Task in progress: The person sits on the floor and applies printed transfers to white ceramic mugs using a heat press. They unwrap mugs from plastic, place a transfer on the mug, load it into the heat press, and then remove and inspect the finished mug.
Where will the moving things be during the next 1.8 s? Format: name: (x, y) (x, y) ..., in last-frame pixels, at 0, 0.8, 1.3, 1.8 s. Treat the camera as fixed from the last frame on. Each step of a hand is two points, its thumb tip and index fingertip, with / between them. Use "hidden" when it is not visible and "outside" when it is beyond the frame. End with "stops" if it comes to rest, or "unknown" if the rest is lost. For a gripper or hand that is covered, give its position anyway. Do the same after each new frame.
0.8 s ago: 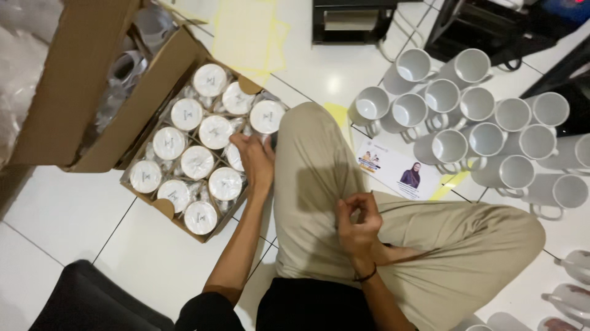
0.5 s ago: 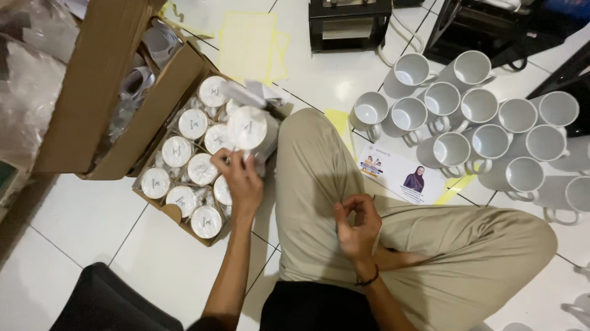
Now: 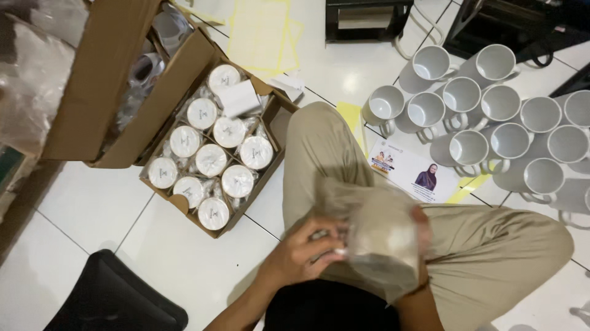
white ceramic mug: (383, 237) (437, 247) (424, 247) hidden
clear plastic wrap: (373, 234) (425, 241) (422, 249) (398, 180)
left hand: (346, 262)/(342, 249) (411, 241)/(416, 250) (419, 228)/(417, 227) (410, 168)/(407, 155)
right hand: (403, 213)/(384, 190) (435, 277)/(419, 240) (429, 277)/(423, 245) (397, 184)/(399, 184)

